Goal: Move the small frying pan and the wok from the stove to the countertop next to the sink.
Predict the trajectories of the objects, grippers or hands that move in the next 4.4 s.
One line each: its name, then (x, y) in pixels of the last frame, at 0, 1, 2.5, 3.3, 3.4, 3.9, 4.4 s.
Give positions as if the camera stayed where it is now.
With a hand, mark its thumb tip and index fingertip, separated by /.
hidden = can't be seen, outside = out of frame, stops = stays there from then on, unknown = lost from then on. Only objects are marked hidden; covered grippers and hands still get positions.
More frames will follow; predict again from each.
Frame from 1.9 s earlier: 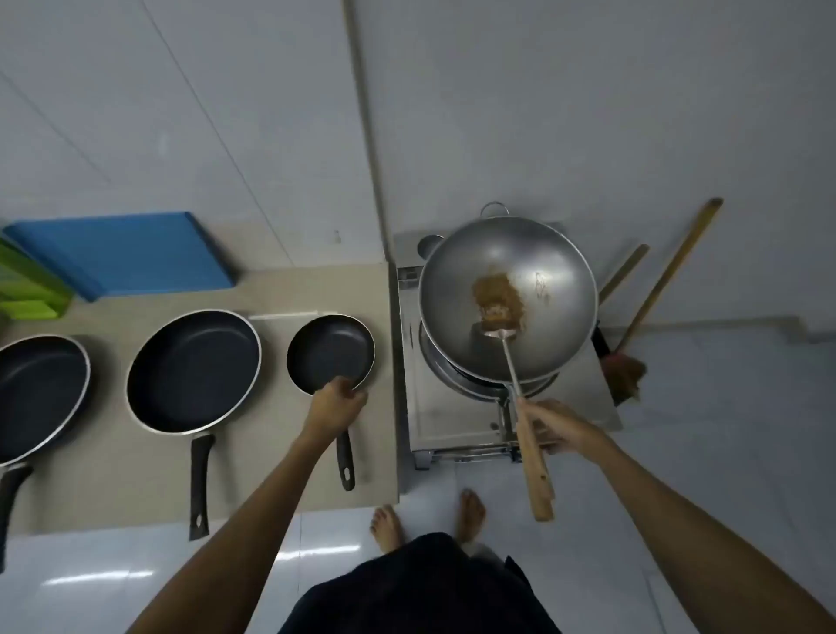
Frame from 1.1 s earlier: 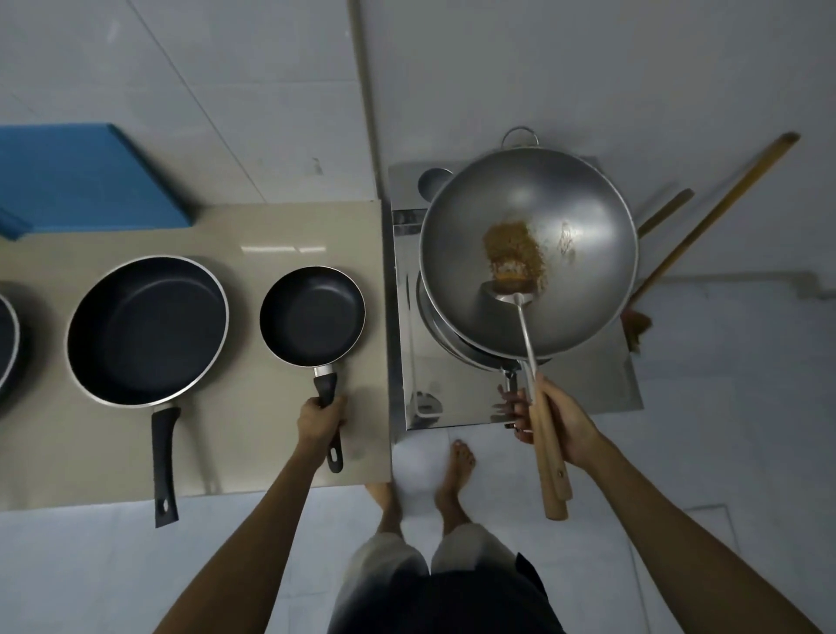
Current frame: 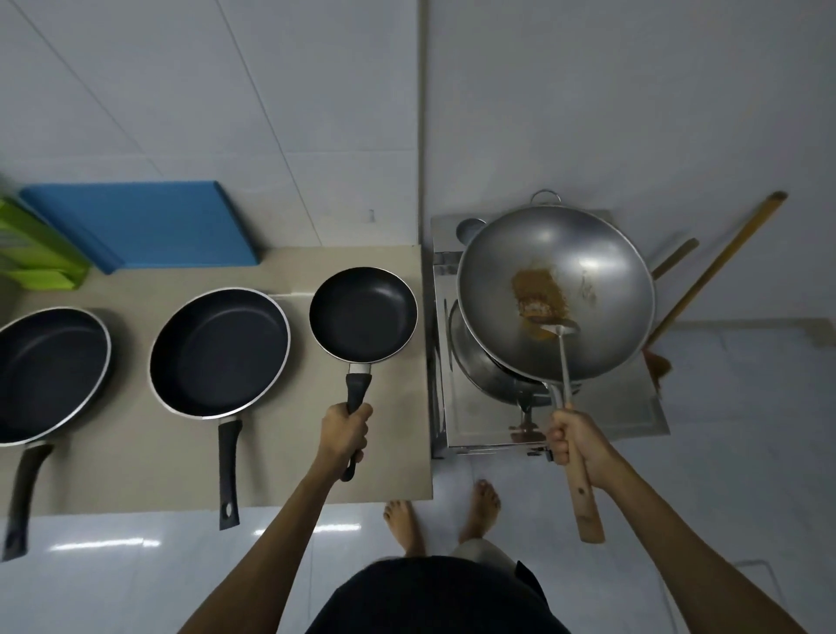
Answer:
small black frying pan: (363, 315) (271, 383) outside outside outside outside outside
steel wok with wooden handle: (556, 293) (478, 320) outside outside outside outside outside
metal spatula with wooden handle: (567, 390) (526, 415) outside outside outside outside outside
left hand: (366, 413)/(363, 422) (296, 484)/(298, 493) outside outside outside outside outside
right hand: (553, 425)/(557, 427) (523, 459)/(532, 465) outside outside outside outside outside

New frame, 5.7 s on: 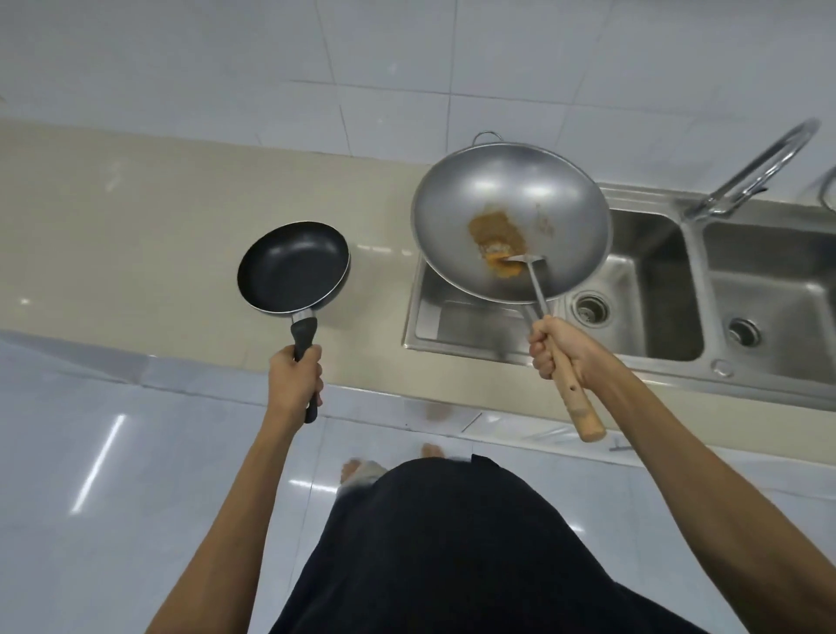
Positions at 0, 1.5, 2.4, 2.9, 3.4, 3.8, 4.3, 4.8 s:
small black frying pan: (294, 268) (284, 213) (289, 216) stops
steel wok with wooden handle: (511, 224) (509, 231) (514, 237) stops
metal spatula with wooden handle: (545, 311) (499, 298) (484, 311) (483, 316) (478, 319) stops
left hand: (315, 350)/(313, 364) (278, 282)/(275, 291) (269, 278)/(269, 285) (269, 288)/(270, 292) (269, 289)/(270, 294) (269, 290)/(271, 294) (269, 290)/(268, 292) (268, 288)/(264, 292)
right hand: (532, 346)/(540, 340) (479, 323)/(480, 322) (459, 335)/(455, 337) (453, 342)/(452, 348) (449, 351)/(450, 347) (452, 357)/(454, 350) (455, 350)/(471, 349) (446, 345)/(471, 344)

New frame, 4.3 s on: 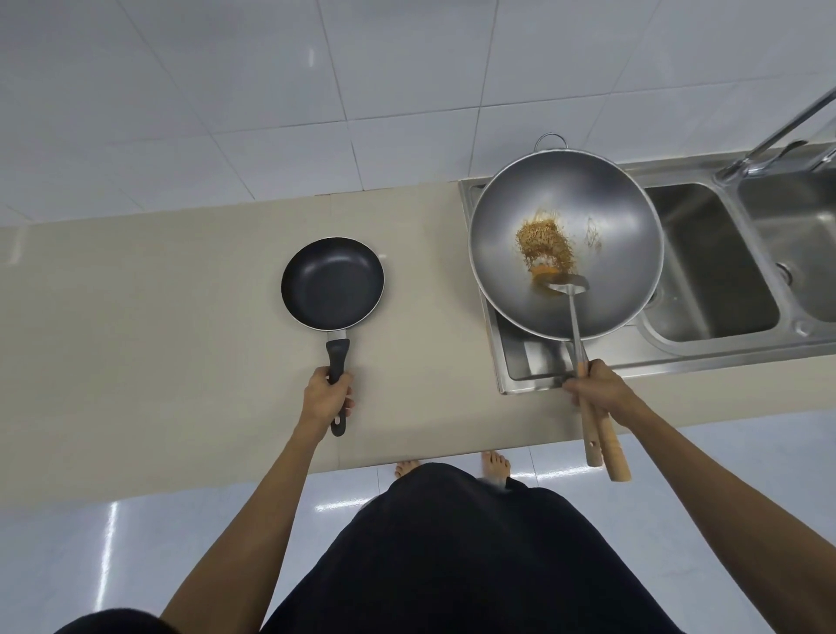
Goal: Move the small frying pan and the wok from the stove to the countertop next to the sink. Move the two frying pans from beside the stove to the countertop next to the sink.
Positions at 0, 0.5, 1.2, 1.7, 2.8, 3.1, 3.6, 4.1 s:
left hand: (347, 375)/(342, 376) (346, 374)/(336, 376) (358, 311)/(323, 287) (530, 254)/(504, 217) outside outside outside outside
right hand: (567, 386)/(579, 379) (557, 383)/(581, 376) (579, 299)/(610, 302) (744, 262)/(757, 258) outside outside outside outside

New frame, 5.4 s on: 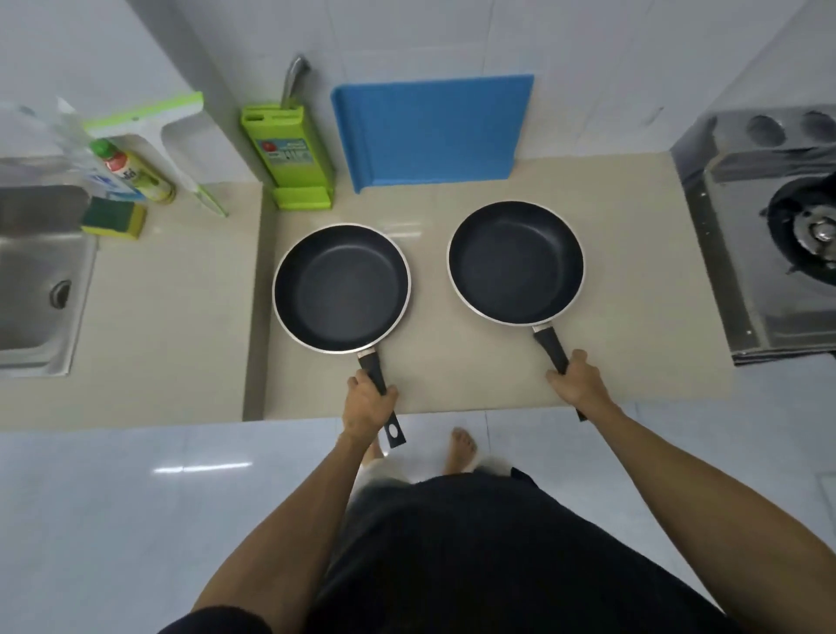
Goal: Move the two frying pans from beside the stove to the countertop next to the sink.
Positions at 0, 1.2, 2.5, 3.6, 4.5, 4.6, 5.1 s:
large black frying pan with silver rim: (342, 289) (342, 289) outside outside outside outside outside
large black frying pan with silver rim: (516, 263) (518, 255) (255, 252) outside outside outside outside
left hand: (394, 390)/(373, 382) (374, 382)/(385, 412) outside outside outside outside outside
right hand: (552, 375)/(570, 370) (527, 353)/(541, 377) (243, 427)/(256, 454) outside outside outside outside

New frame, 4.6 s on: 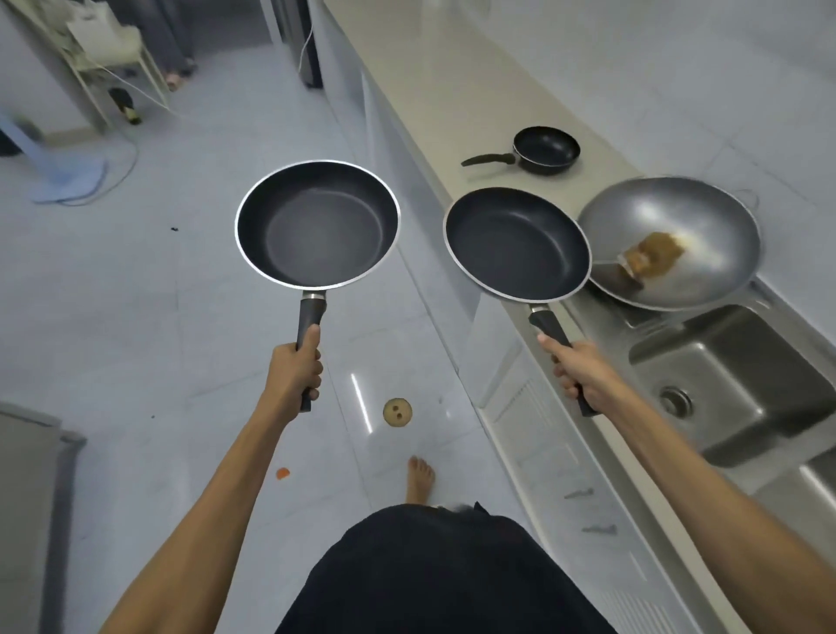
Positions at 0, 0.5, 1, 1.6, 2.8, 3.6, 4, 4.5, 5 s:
large black frying pan with silver rim: (317, 225) (281, 112) (274, 42) outside outside outside outside outside outside
large black frying pan with silver rim: (517, 244) (437, 142) (419, 90) (451, 63) (468, 37) (465, 42) stops
left hand: (318, 327)/(316, 357) (278, 193)/(278, 216) (260, 104)/(255, 124) (326, 41)/(317, 51) (389, 1)/(378, 4) (387, 2)/(375, 3) (384, 1)/(373, 4) (386, 7)/(376, 8) (387, 14)/(376, 14)
right hand: (537, 337)/(554, 356) (453, 202)/(464, 216) (406, 136)/(411, 147) (429, 97)/(431, 104) (432, 60)/(425, 66) (424, 70)/(415, 76) (419, 71)/(411, 76) (416, 73)/(409, 77) (416, 77)/(408, 83)

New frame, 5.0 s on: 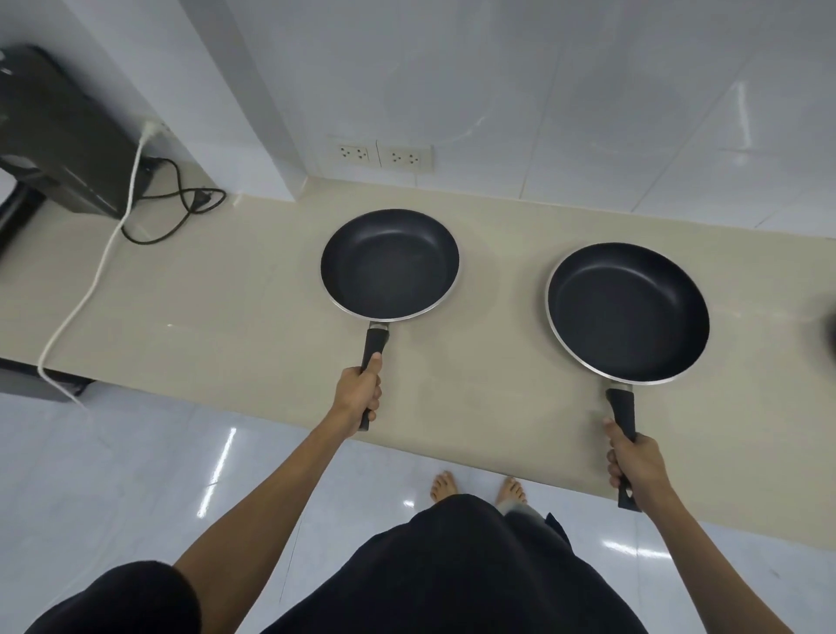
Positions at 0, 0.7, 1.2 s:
left hand: (379, 356)/(372, 384) (384, 366)/(383, 396) (392, 387)/(366, 386)
right hand: (604, 423)/(613, 449) (607, 421)/(614, 450) (604, 431)/(630, 438)

